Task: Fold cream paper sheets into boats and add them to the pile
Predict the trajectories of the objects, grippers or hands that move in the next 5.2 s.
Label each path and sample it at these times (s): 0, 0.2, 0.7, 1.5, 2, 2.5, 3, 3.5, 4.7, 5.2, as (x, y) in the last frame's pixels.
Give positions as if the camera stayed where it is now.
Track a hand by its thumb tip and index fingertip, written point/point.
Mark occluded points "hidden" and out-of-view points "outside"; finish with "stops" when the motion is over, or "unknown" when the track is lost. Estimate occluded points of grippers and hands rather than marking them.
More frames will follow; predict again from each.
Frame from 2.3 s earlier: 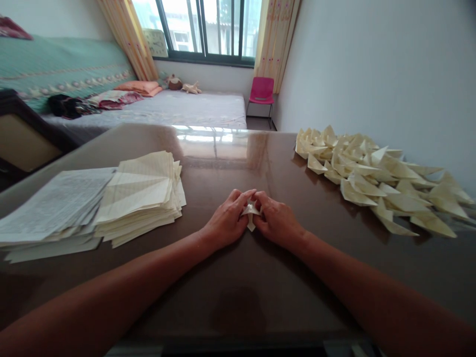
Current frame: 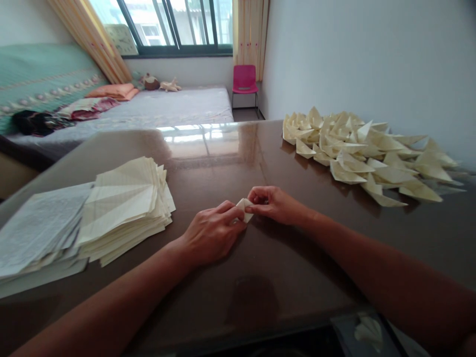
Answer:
cream paper boat: (245, 209) (243, 210) (244, 213) (243, 211) (243, 203) (241, 194) (235, 199) (240, 202) (241, 202) (244, 203)
left hand: (239, 228)/(247, 227) (239, 212)/(238, 201) (240, 211)/(239, 211) (237, 209)/(242, 205) (227, 197)/(228, 198) (225, 197)/(220, 197) (239, 209)/(238, 199) (240, 207)/(239, 204) (235, 214)/(237, 197) (231, 211)/(238, 215)
right hand: (245, 211)/(251, 210) (244, 208)/(255, 209) (244, 208)/(247, 209) (248, 205)/(248, 209) (252, 193)/(252, 197) (257, 187)/(261, 186) (254, 197)/(257, 195) (245, 211)/(246, 203) (251, 207)/(249, 203) (254, 199)/(255, 198)

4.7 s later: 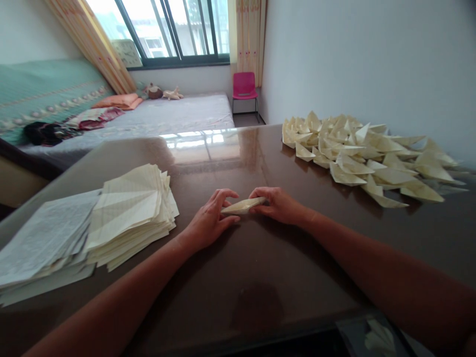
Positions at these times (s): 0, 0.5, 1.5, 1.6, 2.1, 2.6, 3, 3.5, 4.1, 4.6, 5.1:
cream paper boat: (243, 206) (246, 207) (249, 208) (246, 204) (386, 118) (372, 121) hidden hidden hidden hidden hidden
left hand: (237, 217)/(239, 201) (233, 215)/(240, 219) (232, 216)/(246, 215) (233, 213)/(247, 204) (234, 210)/(240, 198) (232, 210)/(238, 203) (233, 210)/(239, 207) (236, 215)/(246, 212) (139, 231)/(146, 206) (138, 234)/(147, 212) (134, 212)/(139, 212)
right hand: (252, 211)/(251, 207) (255, 202)/(256, 202) (248, 205)/(250, 203) (248, 205)/(250, 202) (395, 122)/(391, 122) (374, 121)/(376, 121) (377, 105)/(375, 110) (257, 196)/(251, 187) (260, 196)/(251, 188) stops

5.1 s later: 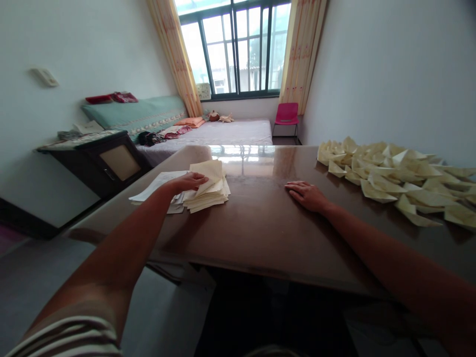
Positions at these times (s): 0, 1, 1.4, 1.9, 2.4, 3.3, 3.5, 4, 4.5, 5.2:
cream paper sheet: (207, 177) (281, 188) (283, 186) (279, 189) stops
left hand: (212, 180)/(209, 184) (263, 190)/(273, 191) (270, 194)/(269, 195) (266, 189)/(270, 183) (268, 192)/(272, 190) (270, 191)/(271, 190) (270, 192)/(271, 189) (267, 198)/(283, 196) (268, 200)/(280, 196) (266, 197)/(272, 194)
right hand: (291, 192)/(285, 187) (296, 198)/(286, 196) (294, 192)/(302, 198) (294, 189)/(293, 175) (295, 192)/(288, 190) (296, 195)/(290, 190) (296, 195)/(290, 190) (299, 191)/(294, 189) (283, 220)/(281, 194) (301, 196)/(298, 198)

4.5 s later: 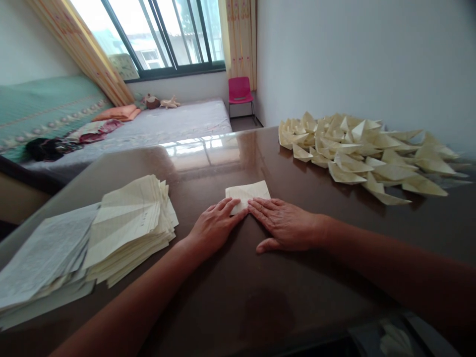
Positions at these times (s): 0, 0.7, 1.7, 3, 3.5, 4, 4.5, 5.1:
cream paper sheet: (248, 196) (247, 198) (244, 206) (247, 208) stops
left hand: (234, 221)/(248, 209) (230, 217)/(238, 209) (239, 221)/(242, 218) (233, 227)/(237, 218) (246, 239)/(247, 216) (246, 238)/(248, 217) (246, 240)/(251, 215) (245, 241)/(252, 218)
right hand: (257, 255)/(249, 208) (273, 205)/(270, 206) (257, 220)/(255, 219) (254, 202)/(258, 203) (253, 200)/(260, 202) (254, 198)/(257, 198) (255, 199)/(253, 194) (246, 249)/(239, 212)

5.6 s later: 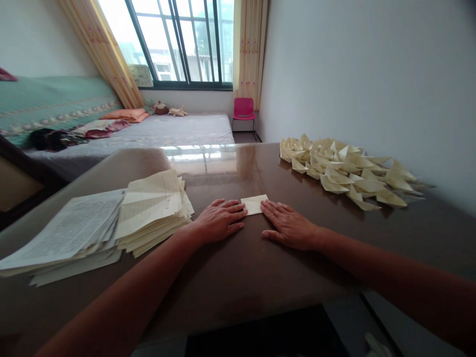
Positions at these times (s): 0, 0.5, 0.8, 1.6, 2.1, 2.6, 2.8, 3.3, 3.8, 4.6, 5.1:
cream paper sheet: (254, 204) (254, 205) (253, 205) (254, 200) (248, 197) (243, 191) (244, 191) (247, 188) (246, 190) (245, 188) (240, 175)
left hand: (244, 225)/(251, 213) (245, 222)/(250, 214) (244, 218)/(249, 212) (243, 208)/(242, 210) (238, 207)/(241, 205) (236, 201)/(240, 197) (235, 201)/(241, 194) (237, 195)/(235, 192) (243, 199)/(246, 195) (240, 200)/(243, 196) (238, 188)/(238, 191)
right hand: (264, 235)/(261, 207) (265, 220)/(259, 206) (256, 211)/(257, 208) (265, 202)/(262, 202) (262, 201)/(258, 199) (257, 193)/(250, 187) (259, 192)/(250, 188) (260, 190)/(251, 187) (262, 194)/(250, 188) (258, 192)/(253, 194) (253, 194)/(250, 171)

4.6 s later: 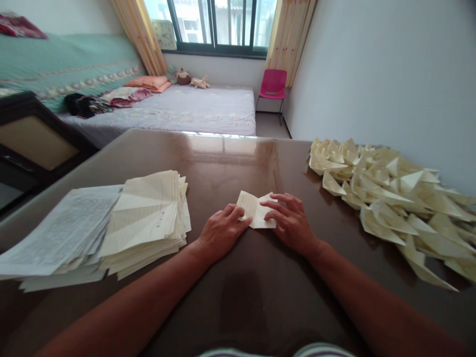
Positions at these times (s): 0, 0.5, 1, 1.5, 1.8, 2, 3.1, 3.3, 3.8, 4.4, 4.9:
cream paper sheet: (257, 210) (252, 197) (258, 210) (259, 209) (258, 207) (257, 208) (256, 206) (257, 204) (260, 206) (254, 206) (254, 212)
left hand: (247, 226)/(252, 220) (247, 217)/(246, 218) (242, 215)/(242, 201) (245, 229)/(256, 224) (245, 228)/(254, 225) (245, 229)/(254, 224) (249, 233)/(259, 223) (248, 233)/(259, 222) (246, 232)/(259, 222) (243, 223)/(250, 208) (249, 235)/(257, 231)
right hand: (272, 221)/(265, 220) (265, 226)/(267, 199) (270, 223)/(256, 217) (268, 232)/(263, 228) (267, 219)/(272, 228) (266, 216)/(273, 221) (266, 214)/(270, 213) (266, 220)/(263, 217) (280, 233)/(275, 231) (272, 218)/(263, 209) (267, 219)/(258, 214)

